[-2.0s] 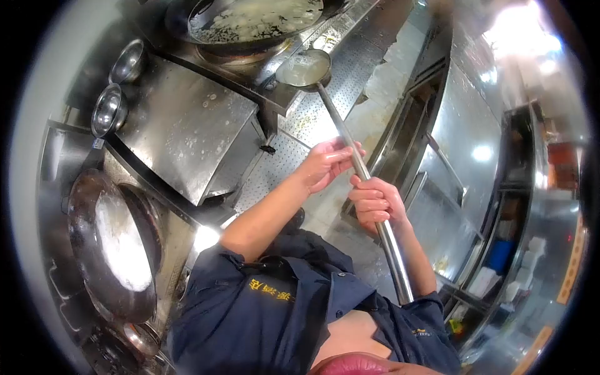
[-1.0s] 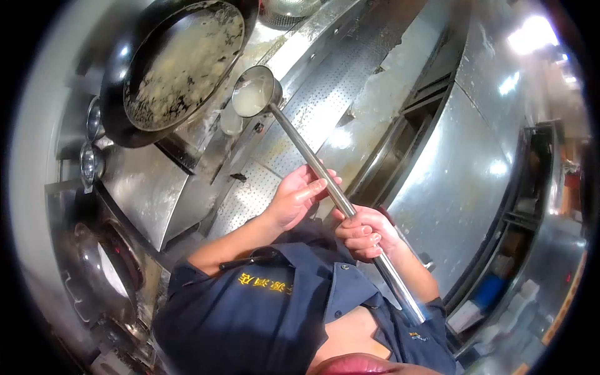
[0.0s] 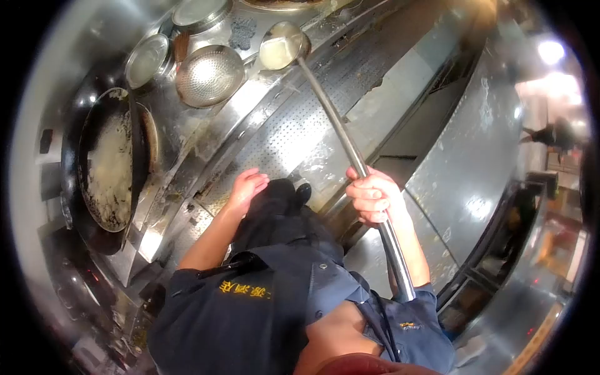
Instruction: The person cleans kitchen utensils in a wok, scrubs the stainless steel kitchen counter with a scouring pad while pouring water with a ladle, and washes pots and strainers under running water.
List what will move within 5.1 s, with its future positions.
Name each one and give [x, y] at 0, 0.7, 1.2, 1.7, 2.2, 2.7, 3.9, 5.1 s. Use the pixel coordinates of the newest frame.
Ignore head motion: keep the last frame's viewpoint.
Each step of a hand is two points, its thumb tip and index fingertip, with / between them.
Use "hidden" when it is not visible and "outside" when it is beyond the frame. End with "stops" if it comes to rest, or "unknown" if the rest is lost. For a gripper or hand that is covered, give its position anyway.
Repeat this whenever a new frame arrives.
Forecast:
long-handled steel ladle: [337, 127] [434, 6] outside outside [290, 27] [276, 153] [351, 122] [333, 227]
perforated steel strainer with metal handle: [210, 75] [207, 86] [222, 23] [210, 4] stops
dark steel-wool scouring pad: [242, 33] [242, 33] [242, 33] [242, 33] [242, 33] [217, 82] [287, 42] [198, 174]
left hand: [261, 176]/[258, 168] [272, 42]/[264, 54] [264, 13]/[266, 14] [298, 17]/[298, 21] [303, 20]/[304, 25] [276, 145]/[281, 141] [340, 122]/[351, 122] [330, 222]/[338, 219]
right hand: [360, 181]/[357, 173] [462, 38]/[453, 30] [466, 24]/[458, 18] outside [353, 7]/[355, 13] [222, 76]/[209, 70] [297, 28]/[292, 35] [203, 160]/[197, 168]

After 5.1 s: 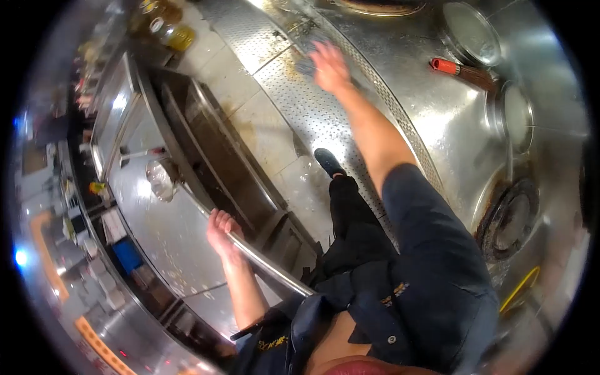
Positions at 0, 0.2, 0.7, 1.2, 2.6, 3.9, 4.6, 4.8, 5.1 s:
long-handled steel ladle: [208, 214] [184, 180] [146, 106] [155, 39] [193, 20] [179, 24] [169, 33] [172, 25] [172, 1]
dark steel-wool scouring pad: [309, 56] [302, 52] [296, 27] [259, 6] [308, 17] outside [360, 59] [329, 37] outside
left hand: [215, 211]/[216, 221] [187, 179]/[186, 186] [148, 99]/[146, 105] [161, 40]/[161, 42] [178, 50]/[178, 51] [162, 56]/[162, 54] [157, 65]/[158, 66] [161, 51]/[162, 53] [165, 18]/[169, 17]
right hand: [323, 68]/[315, 58] [309, 59]/[301, 47] [282, 27]/[284, 20] outside [302, 16]/[310, 13] [253, 0]/outside [359, 49]/[363, 56] [314, 28]/[318, 30] outside

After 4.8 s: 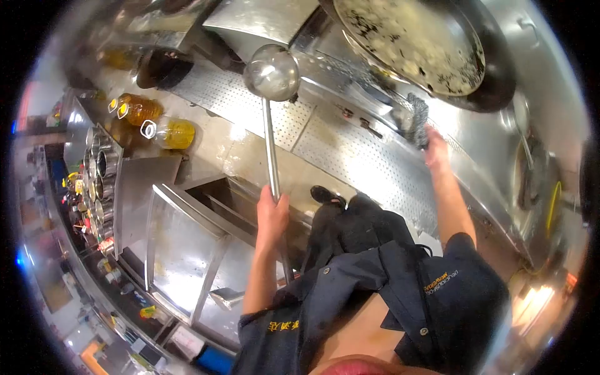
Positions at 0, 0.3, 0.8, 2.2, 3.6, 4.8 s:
long-handled steel ladle: [270, 150] [240, 110] [174, 65] [154, 1] outside outside
dark steel-wool scouring pad: [415, 120] [321, 68] outside outside outside outside
left hand: [283, 193]/[279, 193] [251, 141]/[250, 137] [180, 103]/[178, 102] outside outside [183, 14]/[185, 13]
right hand: [425, 126]/[421, 124] [333, 68]/[338, 62] outside outside outside outside

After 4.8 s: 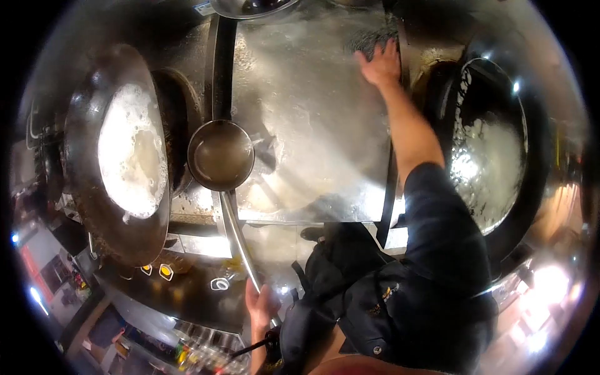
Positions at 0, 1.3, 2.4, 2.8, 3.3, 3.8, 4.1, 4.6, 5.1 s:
long-handled steel ladle: [232, 216] [236, 306] [208, 308] [206, 297] [190, 305] [153, 296] [132, 285] [109, 261] [101, 248]
dark steel-wool scouring pad: [369, 41] [375, 194] [199, 217] [198, 211] [197, 204] [131, 202] [152, 222] [100, 208] [99, 201]
left hand: [268, 286]/[263, 278] [266, 336]/[263, 327] [245, 333]/[242, 326] [238, 325]/[235, 317] [217, 327]/[215, 321] [174, 320]/[173, 314] [149, 310]/[148, 304] [122, 291]/[120, 284] [111, 281]/[112, 275]
right hand: [356, 55]/[376, 44] [367, 201]/[375, 184] [205, 213]/[199, 204] [232, 85]/[224, 74] [203, 205]/[193, 195] [146, 208]/[141, 206] [155, 222]/[148, 215] [110, 209]/[106, 208] [102, 192]/[99, 184]

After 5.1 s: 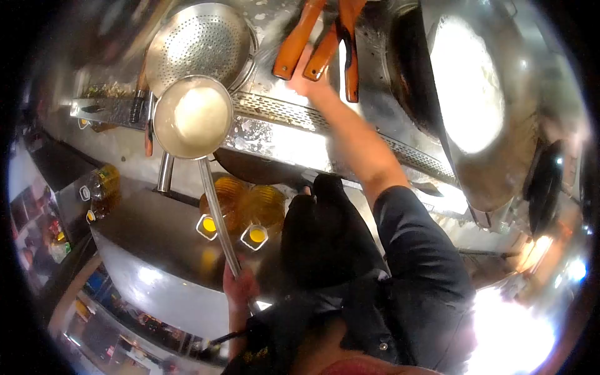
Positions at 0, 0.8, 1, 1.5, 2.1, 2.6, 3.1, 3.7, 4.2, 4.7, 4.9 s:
long-handled steel ladle: [210, 187] [200, 155] [198, 150] [192, 152] [193, 147] [194, 152] [202, 169] [198, 219] [205, 240] [266, 247] [286, 236]
dark steel-wool scouring pad: [289, 80] [338, 58] [346, 59] [323, 10] [292, 23] [297, 41] [276, 89] [267, 116] [342, 163] [401, 202] [423, 208]
stack of wooden-handled strainers: [333, 19] [333, 19] outside outside stops
left hand: [246, 273]/[241, 257] [228, 254]/[227, 235] [227, 249]/[227, 229] [229, 248]/[224, 230] [222, 243]/[225, 233] [213, 244]/[228, 232] [233, 257]/[226, 236] [238, 291]/[231, 275] [246, 300]/[243, 283] [286, 309]/[288, 293] [289, 306]/[293, 291]
right hand: [297, 68]/[300, 51] [324, 75]/[330, 59] [302, 17]/[317, 15] [311, 10]/[317, 1] [284, 37]/[283, 22] [295, 55]/[295, 35] [279, 110]/[267, 89] [272, 124]/[271, 118] [332, 189]/[326, 155] [401, 210]/[395, 197] [426, 216]/[423, 204]

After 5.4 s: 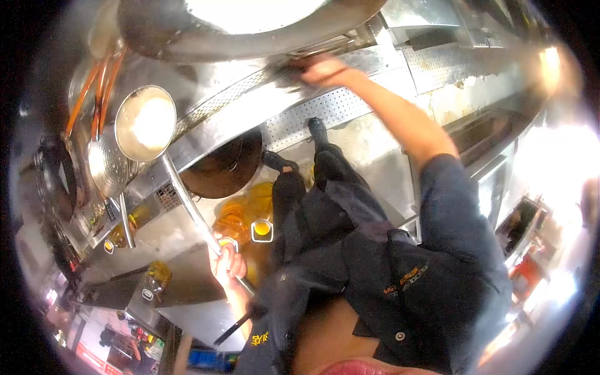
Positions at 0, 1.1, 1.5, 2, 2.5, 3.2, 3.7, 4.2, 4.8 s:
long-handled steel ladle: [179, 186] [195, 146] [344, 130] [385, 148] [330, 184] [232, 217] [298, 198] [350, 181] [251, 179]
dark steel-wool scouring pad: [292, 71] [367, 84] [409, 102] [454, 96] [421, 73] [396, 78] [411, 84] [400, 78] [328, 57]
left hand: [222, 251]/[217, 233] [243, 278]/[239, 249] [326, 241]/[312, 233] [378, 205]/[371, 197] [348, 239]/[342, 232] [267, 244]/[263, 245] [333, 231]/[325, 236] [382, 219]/[376, 224] [294, 230]/[289, 233]
right hand: [300, 74]/[302, 67] [376, 74]/[378, 74] [423, 93]/[415, 93] [464, 87]/[457, 90] [425, 58]/[418, 62] [398, 59]/[391, 60] [417, 69]/[413, 72] [404, 68]/[403, 64] [333, 73]/[332, 57]

